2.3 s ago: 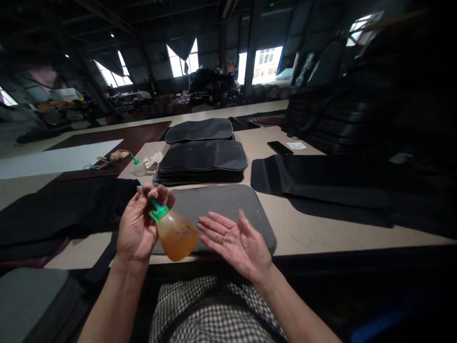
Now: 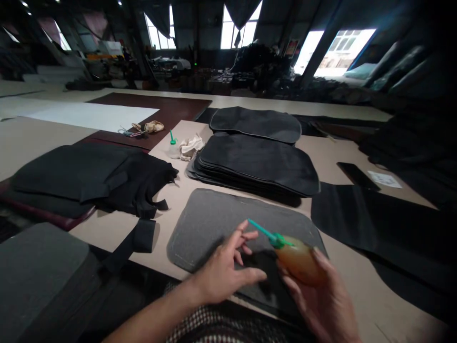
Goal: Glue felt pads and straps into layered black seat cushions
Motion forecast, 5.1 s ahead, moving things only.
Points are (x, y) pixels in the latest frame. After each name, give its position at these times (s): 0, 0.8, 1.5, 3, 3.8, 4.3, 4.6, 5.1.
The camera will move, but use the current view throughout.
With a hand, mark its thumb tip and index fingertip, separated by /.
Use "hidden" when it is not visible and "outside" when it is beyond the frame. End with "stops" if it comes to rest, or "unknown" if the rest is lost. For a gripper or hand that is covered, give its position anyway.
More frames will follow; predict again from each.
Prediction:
amber glue bottle with green nozzle: (300, 260) outside outside (386, 243) (388, 238) (415, 260) (440, 298) (343, 264)
left hand: (264, 272)/(250, 224) (178, 220)/(181, 210) (256, 263)/(274, 263) (298, 285)/(303, 251) unknown
right hand: (310, 254)/(297, 245) outside/(454, 307) outside (374, 237)/(389, 233) (378, 233)/(391, 228) (402, 254)/(415, 247) (439, 290)/(420, 273) unknown

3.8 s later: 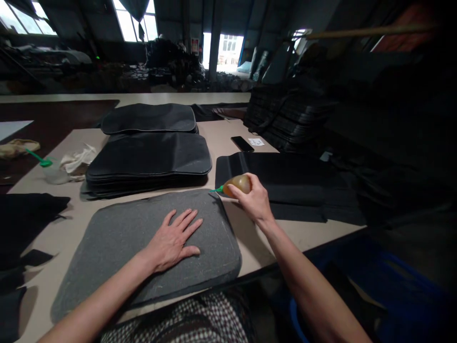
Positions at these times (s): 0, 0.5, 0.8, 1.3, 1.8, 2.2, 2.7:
amber glue bottle with green nozzle: (238, 186) (249, 194) (260, 212) (211, 221) (148, 232) (150, 222) hidden
right hand: (230, 186)/(240, 178) (242, 194)/(251, 185) (255, 208)/(255, 201) unknown

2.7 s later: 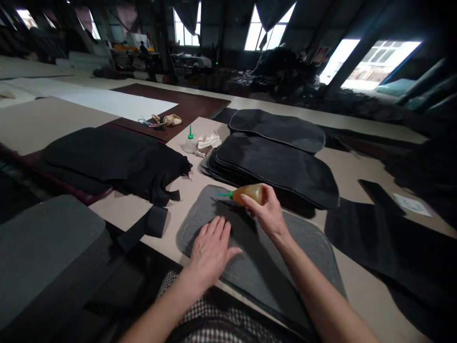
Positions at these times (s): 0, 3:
left hand: (241, 252)/(230, 225) (212, 182)/(194, 161)

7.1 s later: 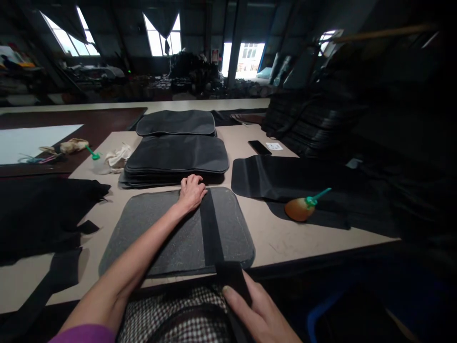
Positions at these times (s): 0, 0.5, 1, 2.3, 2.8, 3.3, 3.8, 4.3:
black strap: hidden hidden (163, 241) (150, 232) (152, 225) (155, 223) (154, 226) (155, 233)
folded black strap: hidden (224, 274) (167, 269) (165, 237) (168, 232) (170, 227) (167, 226) (157, 237)
left hand: (207, 192)/(205, 192) (206, 211)/(210, 212) (162, 233)/(163, 239) (153, 194)/(153, 195) (157, 194)/(158, 194) (158, 190)/(157, 190) (158, 192)/(156, 191) (155, 199)/(158, 197)

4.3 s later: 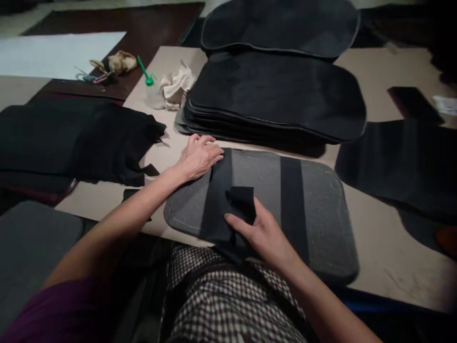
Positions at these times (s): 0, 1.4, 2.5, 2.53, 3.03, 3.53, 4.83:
black strap: (217, 197) (214, 193) (213, 195) (212, 195) (215, 194) (214, 193) (220, 208)
folded black strap: (239, 219) (217, 246) (201, 236) (200, 238) (198, 251) (198, 251) (198, 337)
left hand: (222, 157)/(223, 154) (220, 169)/(224, 154) (221, 170)/(224, 157) (221, 170)/(224, 157) (222, 169)/(226, 156) (223, 159)/(221, 152) unknown
right hand: (228, 213)/(230, 194) (212, 222)/(212, 209) (216, 229)/(211, 228) (216, 229)/(211, 229) (210, 236)/(208, 230) (209, 241)/(207, 230) (197, 309)/(199, 302)

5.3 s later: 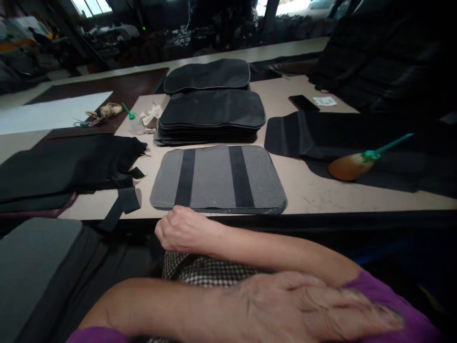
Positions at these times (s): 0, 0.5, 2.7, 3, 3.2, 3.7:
left hand: outside (203, 263)/(232, 241) (191, 145)/(189, 146) (191, 146)/(190, 145) (190, 146)/(190, 147) (177, 143)/(185, 140)
right hand: (163, 230)/(167, 234) (203, 239)/(200, 243) unknown

